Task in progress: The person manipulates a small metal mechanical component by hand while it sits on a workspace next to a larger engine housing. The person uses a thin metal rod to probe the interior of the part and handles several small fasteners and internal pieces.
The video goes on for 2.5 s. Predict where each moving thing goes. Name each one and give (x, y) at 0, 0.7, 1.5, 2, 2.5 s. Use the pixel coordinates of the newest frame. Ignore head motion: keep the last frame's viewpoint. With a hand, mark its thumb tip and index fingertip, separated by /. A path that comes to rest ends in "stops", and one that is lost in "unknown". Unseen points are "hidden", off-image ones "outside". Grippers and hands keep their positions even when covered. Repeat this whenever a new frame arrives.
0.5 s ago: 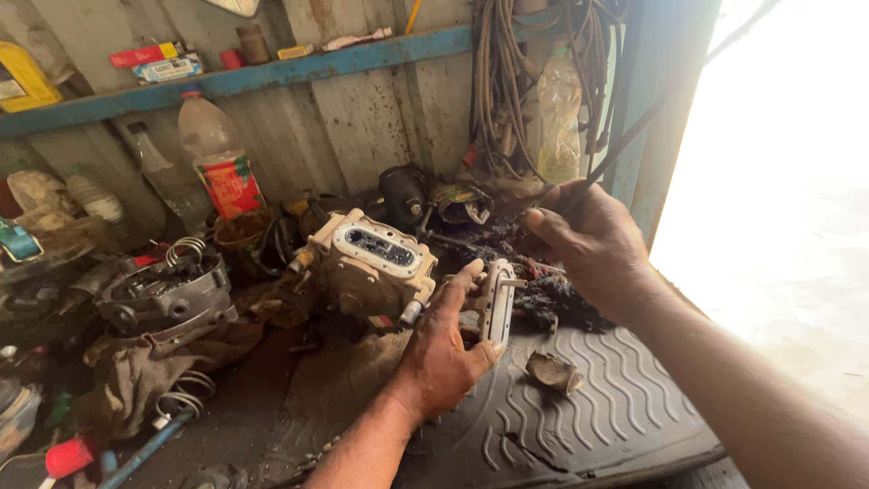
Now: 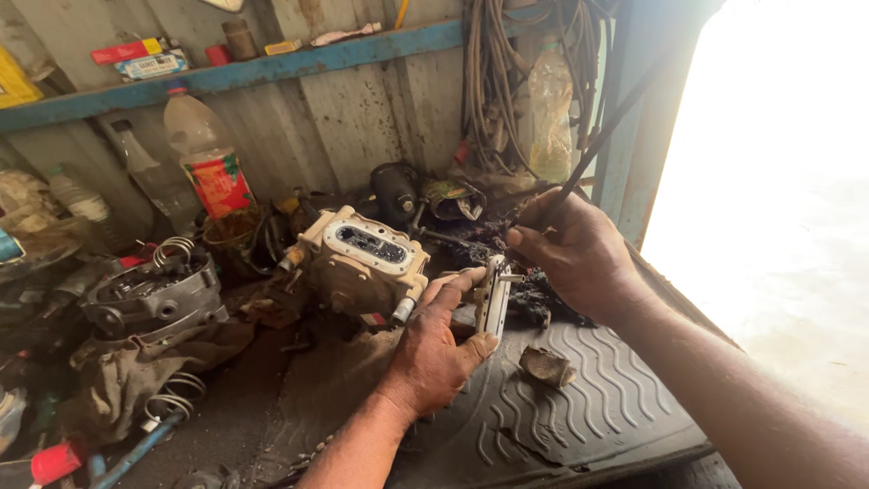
oval metal cover plate with pin: (494, 297) (489, 322) (491, 301) stops
long thin metal blade: (618, 120) (520, 114) (611, 136) hidden hidden
left hand: (496, 339)/(482, 270) (486, 348)/(475, 271) (488, 348)/(483, 276) (493, 353)/(488, 277) (486, 354)/(478, 281)
right hand: (512, 230)/(523, 227) (478, 301)/(501, 282) (511, 245)/(523, 236) (529, 225)/(533, 220) (525, 210)/(532, 205)

